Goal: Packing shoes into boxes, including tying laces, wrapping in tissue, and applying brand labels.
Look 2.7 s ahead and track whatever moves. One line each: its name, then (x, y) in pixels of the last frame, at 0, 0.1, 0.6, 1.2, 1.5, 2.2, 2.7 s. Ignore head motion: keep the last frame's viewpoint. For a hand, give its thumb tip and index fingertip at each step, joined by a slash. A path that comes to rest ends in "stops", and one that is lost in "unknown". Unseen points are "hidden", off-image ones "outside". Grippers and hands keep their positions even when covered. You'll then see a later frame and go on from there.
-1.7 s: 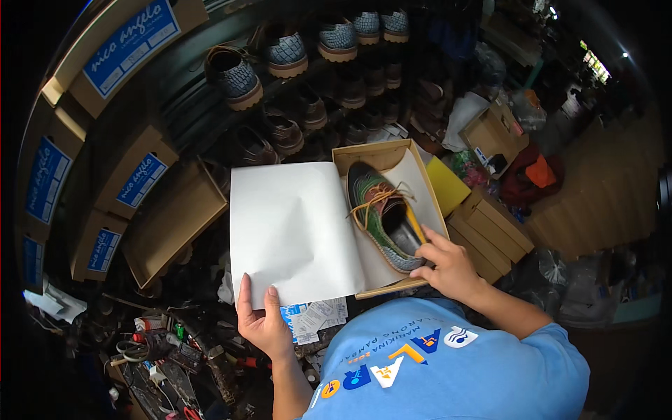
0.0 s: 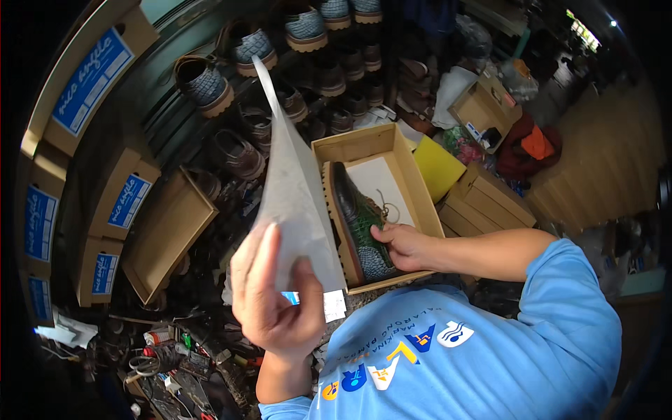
white printed tissue paper: (297, 199) (359, 151) (406, 201) (388, 208) (375, 200) stops
green and blue leather shoe: (203, 84) (203, 84) (203, 84) (207, 79) (201, 122) (396, 225) (396, 225)
left hand: (301, 260)/(279, 220) (393, 264)/(398, 218) (414, 230)/(396, 174) (223, 89)/(190, 83) (189, 182)/(178, 157) (300, 296)/(294, 273) (309, 322)/(308, 314)
right hand: (371, 225)/(358, 228) (367, 231)/(362, 237) (378, 303)/(376, 276) (414, 294)/(400, 238) (480, 234)/(482, 181) (460, 181)/(451, 164) (378, 336)/(347, 307)

